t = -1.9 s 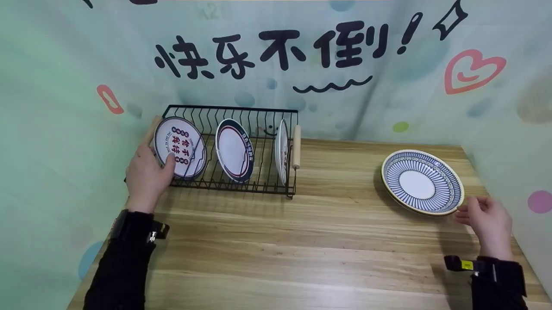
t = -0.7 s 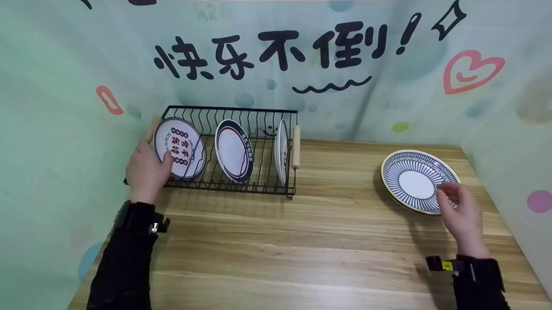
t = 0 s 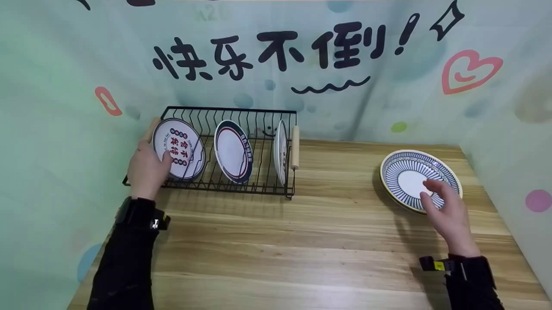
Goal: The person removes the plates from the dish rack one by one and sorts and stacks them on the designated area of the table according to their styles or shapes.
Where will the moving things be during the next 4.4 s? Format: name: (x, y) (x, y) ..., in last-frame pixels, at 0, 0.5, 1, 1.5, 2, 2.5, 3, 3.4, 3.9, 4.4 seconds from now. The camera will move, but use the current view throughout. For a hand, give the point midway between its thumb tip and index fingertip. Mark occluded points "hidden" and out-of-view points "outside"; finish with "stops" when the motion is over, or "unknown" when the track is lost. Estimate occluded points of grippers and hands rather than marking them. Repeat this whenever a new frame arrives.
white plate with red Chinese characters: (179, 150) (179, 150) (179, 150) (179, 150) (179, 150) (178, 149) (179, 149) (179, 150) (176, 147) (169, 139)
right hand: (423, 181) (415, 181) (409, 181) (401, 182) (392, 183) (383, 185) (376, 187) (369, 187) (363, 187) (356, 186)

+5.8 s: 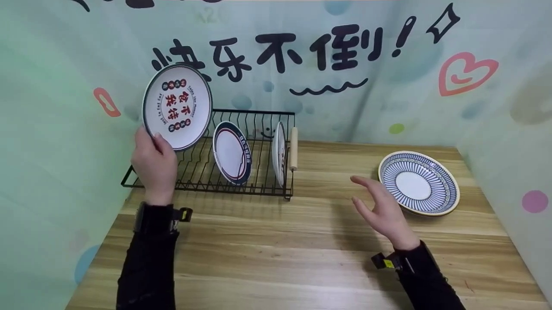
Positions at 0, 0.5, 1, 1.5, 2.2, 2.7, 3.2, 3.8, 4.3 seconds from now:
white plate with red Chinese characters: (177, 107) (190, 108) (208, 113) (225, 120) (247, 128) (261, 137) (274, 145) (292, 158) (305, 168)
left hand: (155, 124) (166, 127) (182, 133) (198, 138) (217, 145) (231, 152) (243, 156) (259, 164) (272, 171)

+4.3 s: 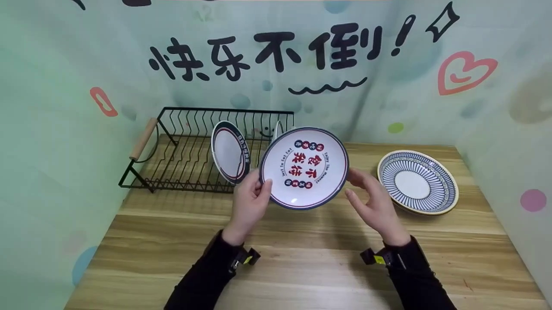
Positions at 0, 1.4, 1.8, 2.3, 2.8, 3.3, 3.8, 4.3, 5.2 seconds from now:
white plate with red Chinese characters: (304, 168) (318, 180) (322, 179) (331, 173) (336, 170) (337, 170) (339, 170) (340, 172) (341, 177)
left hand: (271, 171) (284, 179) (282, 176) (280, 173) (267, 165) (255, 159) (242, 154) (229, 149) (218, 147)
right hand: (345, 174) (352, 179) (356, 177) (364, 172) (367, 170) (368, 170) (369, 171) (369, 174) (368, 178)

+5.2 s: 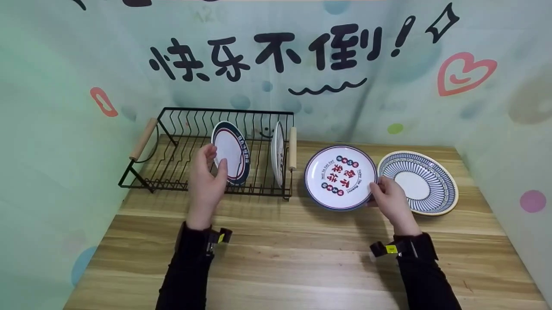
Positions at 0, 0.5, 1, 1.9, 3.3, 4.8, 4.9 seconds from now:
white plate with red Chinese characters: (341, 177) (341, 180) (340, 183) (340, 187) (334, 186) stops
right hand: (368, 179) (368, 181) (367, 182) (366, 187) (359, 191) (364, 173) (364, 173)

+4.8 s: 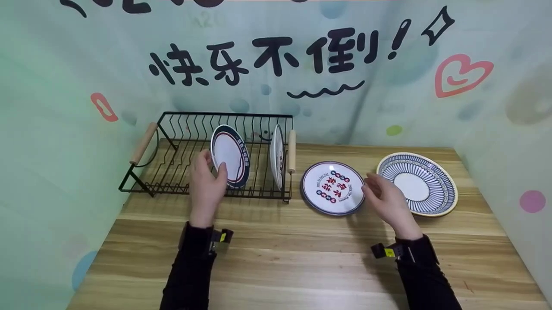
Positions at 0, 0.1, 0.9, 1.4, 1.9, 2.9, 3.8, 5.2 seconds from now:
white plate with teal rim and red ring: (230, 157) (230, 157) (230, 157) (230, 157) (230, 157) (230, 156) (231, 156) (221, 127)
left hand: (215, 151) (215, 151) (213, 150) (210, 143) (210, 139) (215, 147) (215, 147) (200, 130)
right hand: (363, 175) (363, 175) (356, 177) (353, 179) (350, 179) (344, 182) (345, 182) (353, 174)

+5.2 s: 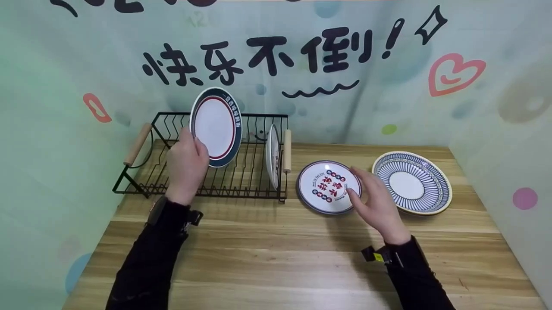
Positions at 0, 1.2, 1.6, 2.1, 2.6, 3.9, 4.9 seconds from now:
white plate with teal rim and red ring: (216, 127) (224, 125) (238, 130) (256, 139) (265, 145) (292, 163) (314, 180)
left hand: (195, 130) (197, 135) (210, 140) (226, 148) (236, 153) (261, 166) (281, 176)

